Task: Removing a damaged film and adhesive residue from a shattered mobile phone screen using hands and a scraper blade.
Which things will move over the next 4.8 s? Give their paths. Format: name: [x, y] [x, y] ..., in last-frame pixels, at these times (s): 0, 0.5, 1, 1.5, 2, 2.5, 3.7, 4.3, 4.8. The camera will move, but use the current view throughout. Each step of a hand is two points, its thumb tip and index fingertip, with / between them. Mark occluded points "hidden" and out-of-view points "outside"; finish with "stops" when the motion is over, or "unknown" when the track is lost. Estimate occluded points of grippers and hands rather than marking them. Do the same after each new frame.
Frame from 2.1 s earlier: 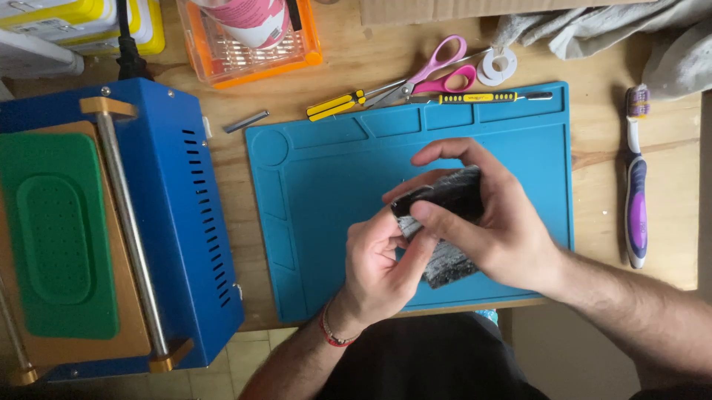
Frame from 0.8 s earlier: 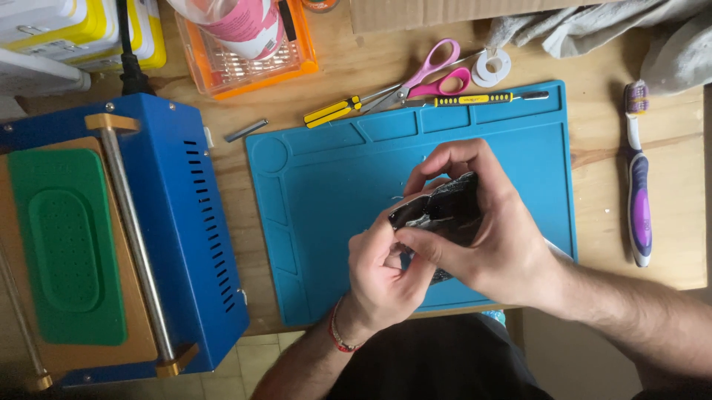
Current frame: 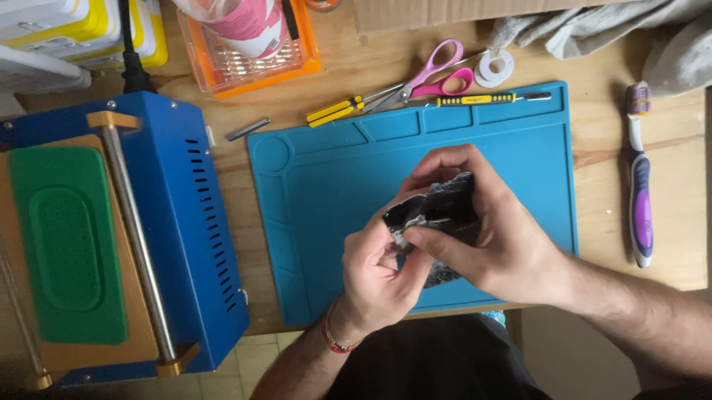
shattered black phone screen with gray adhesive residue: [436, 229] [436, 227] [432, 230] [433, 230] [434, 230] [426, 231] [459, 248] stops
left hand: [434, 236]/[423, 196] [435, 238]/[428, 193] [434, 240]/[424, 193] [432, 240]/[426, 195] [435, 238]/[427, 189] [419, 243]/[421, 217] [432, 212]/[410, 261] [441, 223]/[414, 258] [445, 226]/[400, 255]
right hand: [410, 237]/[418, 179] [412, 229]/[414, 174] [426, 227]/[411, 174] [422, 222]/[410, 161] [434, 237]/[410, 162] [459, 197]/[468, 193] [453, 199]/[459, 213] [454, 197]/[456, 209] [450, 198]/[452, 210]

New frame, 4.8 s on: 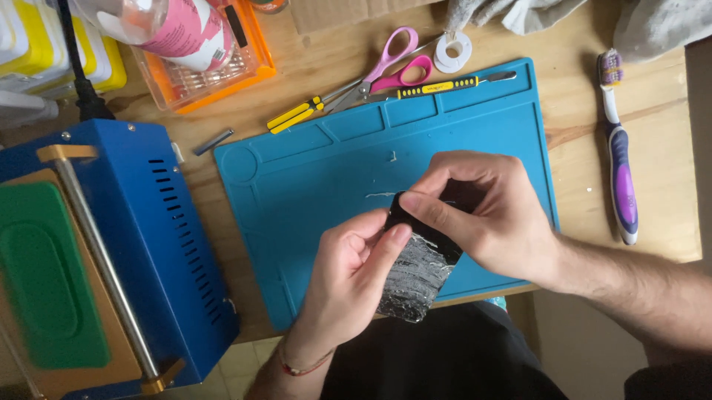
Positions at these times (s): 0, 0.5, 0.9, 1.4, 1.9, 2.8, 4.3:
shattered black phone screen with gray adhesive residue: [425, 251] [419, 250] [414, 259] [421, 254] [419, 257] [428, 248] [382, 250]
left hand: [405, 227]/[363, 261] [429, 231]/[385, 267] [417, 246]/[377, 271] [413, 245]/[405, 266] [405, 240]/[432, 221] [410, 255]/[439, 218] [349, 228]/[341, 272]
right hand: [406, 199]/[410, 211] [409, 210]/[417, 225] [410, 209]/[415, 223] [413, 202]/[420, 214] [410, 212]/[420, 224] [424, 191]/[431, 204] [397, 233]/[384, 227]

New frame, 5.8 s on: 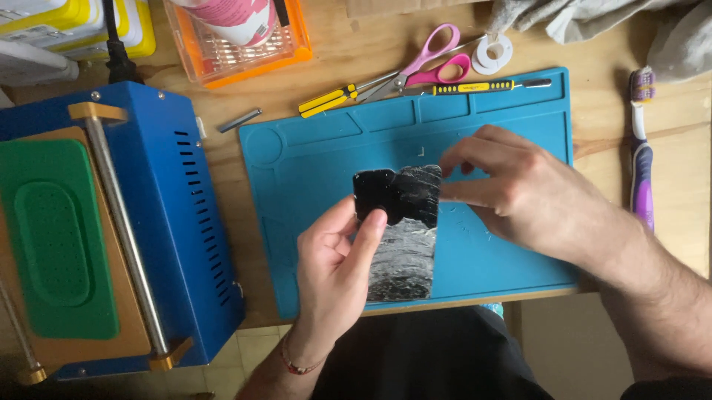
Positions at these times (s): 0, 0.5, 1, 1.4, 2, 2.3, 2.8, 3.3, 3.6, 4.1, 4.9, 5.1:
shattered black phone screen with gray adhesive residue: [398, 232] [435, 245] [443, 235] [451, 245] [455, 237] [461, 244] [467, 243] [468, 239] [464, 248] [432, 291] [411, 302] [403, 298]
left hand: [380, 213]/[353, 253] [421, 223]/[435, 189] [432, 220]/[442, 204] [431, 226]/[441, 219] [422, 227]/[451, 215] [432, 215]/[404, 254] [444, 203]/[450, 224] [435, 199]/[442, 199] [460, 228]/[430, 257] [424, 263]/[394, 298] [401, 277]/[380, 304] [391, 275]/[389, 279]
right hand: [466, 181]/[442, 195] [495, 172]/[431, 156] [436, 200]/[437, 203] [439, 203]/[442, 205] [448, 198]/[457, 205] [451, 195]/[460, 203] [454, 201]/[463, 208] [455, 196]/[460, 205] [449, 195]/[451, 182] [426, 240]/[416, 206] [439, 219]/[425, 206] [415, 250]/[421, 237]

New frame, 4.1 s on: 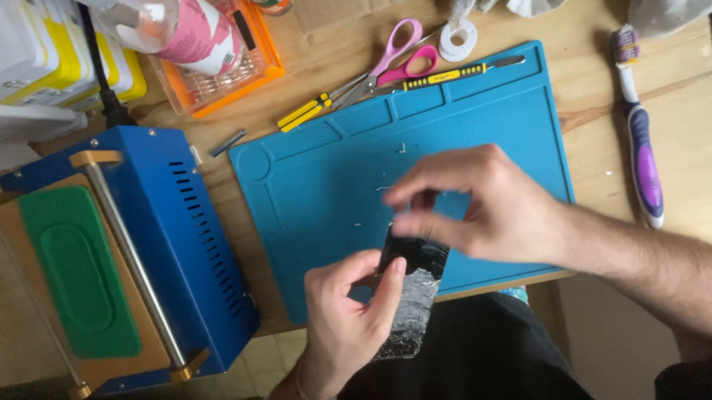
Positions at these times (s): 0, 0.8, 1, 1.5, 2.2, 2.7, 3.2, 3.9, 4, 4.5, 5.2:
shattered black phone screen with gray adhesive residue: [408, 287] [396, 299] [385, 296] [383, 296] [359, 283] [353, 260] [386, 253] [393, 257] [395, 262] [393, 262] [383, 265]
left hand: [400, 259]/[375, 296] [382, 275]/[367, 303] [371, 274]/[374, 278] [372, 274]/[372, 283] [342, 267]/[344, 269] [326, 257]/[331, 271] [365, 255]/[362, 246] [368, 257]/[368, 260] [378, 262]/[377, 264] [373, 256]/[374, 254] [363, 261]/[349, 248]
right hand: [396, 238]/[384, 205] [409, 215]/[397, 203] [390, 248]/[396, 234] [390, 241]/[393, 239] [409, 211]/[384, 219] [406, 192]/[424, 214] [388, 264]/[399, 256] [401, 258]/[425, 257] [388, 281]/[417, 267] [398, 264]/[416, 265] [397, 259]/[423, 267]

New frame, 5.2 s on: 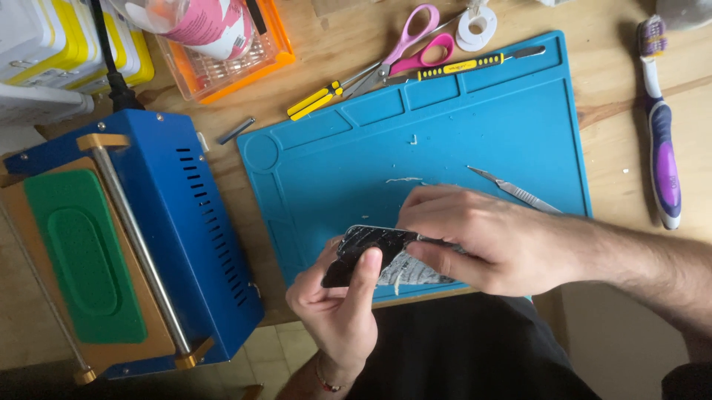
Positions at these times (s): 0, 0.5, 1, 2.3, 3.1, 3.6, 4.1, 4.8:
shattered black phone screen with gray adhesive residue: [393, 258] [397, 260] [393, 262] [395, 257] [407, 255] stops
silver metal scalpel: [520, 193] [520, 193] [520, 193] [520, 196] [475, 249] [463, 256] [470, 250] [461, 260]
left hand: [372, 253]/[358, 240] [375, 257]/[375, 249] [373, 256]/[372, 252] [376, 242]/[367, 277] [384, 238]/[369, 279] [384, 235]/[359, 282] [385, 234]/[360, 281] [387, 240]/[375, 273]
right hand: [409, 252]/[434, 261] [411, 267]/[423, 266] [413, 262]/[426, 269] [518, 200]/[534, 192] [474, 253]/[480, 247] [466, 263]/[470, 252] [470, 258]/[475, 250] [464, 270]/[469, 262]

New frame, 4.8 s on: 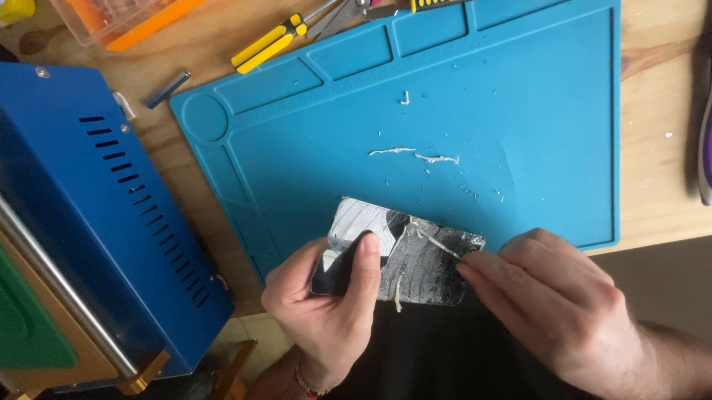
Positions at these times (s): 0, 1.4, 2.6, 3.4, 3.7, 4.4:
shattered black phone screen with gray adhesive residue: [396, 254] [393, 259] [387, 298] [386, 319] [384, 316] [387, 309]
silver metal scalpel: [464, 261] [467, 258] [561, 158] stops
left hand: [371, 239]/[357, 278] [367, 240]/[346, 295] [370, 287]/[361, 299] [375, 308]/[365, 337] [370, 305]/[362, 328] [376, 297]/[364, 334]
right hand: [467, 270]/[473, 261] [466, 263]/[471, 249] [410, 295]/[408, 286] [426, 301]/[410, 290] [450, 266]/[427, 265] [436, 287]/[412, 291]

